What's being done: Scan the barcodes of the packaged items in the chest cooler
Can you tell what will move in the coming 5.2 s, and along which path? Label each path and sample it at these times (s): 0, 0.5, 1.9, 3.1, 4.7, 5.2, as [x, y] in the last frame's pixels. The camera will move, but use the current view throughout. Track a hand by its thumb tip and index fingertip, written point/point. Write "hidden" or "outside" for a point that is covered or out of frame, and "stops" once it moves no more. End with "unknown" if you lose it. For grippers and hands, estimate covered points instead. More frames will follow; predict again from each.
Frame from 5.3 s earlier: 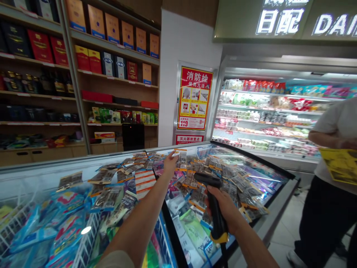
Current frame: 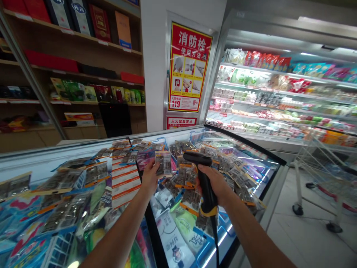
black and yellow barcode scanner: [204, 181] [210, 197] [189, 247] hidden hidden hidden
tan-edged clear snack packet: [163, 164] [168, 165] [177, 160] hidden hidden hidden
left hand: [161, 161]/[161, 159] [165, 162]/[164, 159] [176, 158]/[177, 153] unknown
right hand: [199, 165]/[197, 172] [203, 179]/[202, 187] [190, 212]/[187, 223] unknown

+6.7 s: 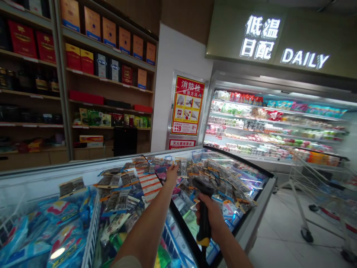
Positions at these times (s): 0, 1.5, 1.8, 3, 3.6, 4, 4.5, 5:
black and yellow barcode scanner: [204, 208] [233, 202] [232, 211] [242, 215] [257, 215] [237, 209] [223, 205] [225, 229]
small clear snack packet: hidden hidden [141, 197] [186, 176] [192, 178] hidden hidden hidden
orange-edged clear snack packet: hidden hidden hidden hidden hidden hidden [127, 183] [161, 178]
left hand: [179, 164]/[179, 166] [125, 197]/[113, 196] [147, 199]/[142, 195] [188, 176]/[185, 172] [193, 180]/[191, 174] [127, 177]/[123, 172] [133, 189]/[132, 179] unknown
right hand: [199, 193]/[199, 201] [228, 190]/[228, 192] [226, 196]/[225, 198] [236, 197]/[234, 203] [250, 199]/[249, 204] [232, 194]/[231, 197] [217, 192]/[216, 195] [219, 207]/[215, 214]

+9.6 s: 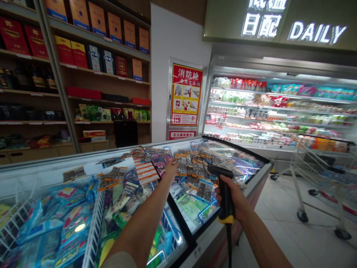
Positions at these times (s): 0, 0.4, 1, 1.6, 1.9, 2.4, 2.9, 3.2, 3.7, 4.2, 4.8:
black and yellow barcode scanner: [224, 192] [228, 188] [216, 186] [214, 189] [209, 199] [212, 202] [231, 192] [233, 193] [202, 195] [193, 196] [204, 203]
orange-edged clear snack packet: [181, 165] [186, 159] hidden hidden hidden hidden hidden hidden hidden hidden hidden
small clear snack packet: hidden hidden hidden [138, 162] [167, 159] [177, 161] [188, 155] [191, 159] hidden hidden hidden
orange-edged clear snack packet: hidden hidden hidden hidden hidden hidden hidden hidden [121, 180] [134, 176] [170, 165]
left hand: [179, 163]/[177, 159] [190, 170]/[188, 161] [119, 172]/[114, 169] [142, 170]/[140, 164] [166, 159]/[166, 157] [176, 159]/[176, 156] [190, 158]/[189, 152] [187, 162]/[188, 155] [127, 174]/[128, 169] [137, 172]/[136, 172] [171, 160]/[170, 158]
right hand: [220, 176]/[217, 183] [224, 174]/[222, 180] [212, 173]/[211, 178] [210, 175]/[209, 180] [205, 181]/[201, 189] [207, 181]/[203, 190] [226, 176]/[223, 181] [228, 178]/[225, 183] [197, 179]/[196, 187] [188, 181]/[187, 188] [200, 183]/[196, 192]

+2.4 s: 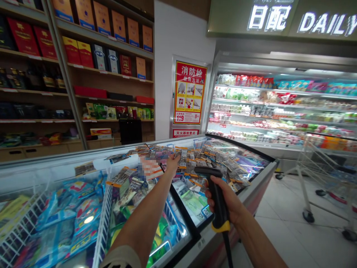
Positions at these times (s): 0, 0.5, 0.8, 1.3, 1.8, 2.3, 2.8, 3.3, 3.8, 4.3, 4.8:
black and yellow barcode scanner: [216, 197] [235, 187] [237, 189] [206, 190] [197, 191] [208, 197] [223, 189] [236, 189] [215, 184] [208, 174] [200, 183]
small clear snack packet: [181, 158] [192, 152] [195, 156] hidden hidden hidden hidden hidden hidden hidden hidden
orange-edged clear snack packet: hidden hidden hidden [128, 175] [140, 171] [174, 162] [185, 158] [195, 154] hidden hidden hidden
small clear snack packet: hidden hidden hidden hidden hidden hidden hidden hidden hidden [137, 167] [152, 157]
left hand: [180, 156]/[180, 153] [193, 155]/[193, 149] [190, 159]/[192, 152] [133, 170]/[134, 165] [143, 168]/[142, 167] [175, 157]/[174, 155] unknown
right hand: [211, 177]/[207, 185] [230, 172]/[226, 178] [232, 174]/[229, 179] [201, 175]/[200, 183] [192, 176]/[191, 183] [204, 179]/[200, 187] [218, 173]/[215, 180] [230, 174]/[227, 179] [210, 171]/[209, 178] [203, 164]/[201, 167] [196, 169]/[193, 174]

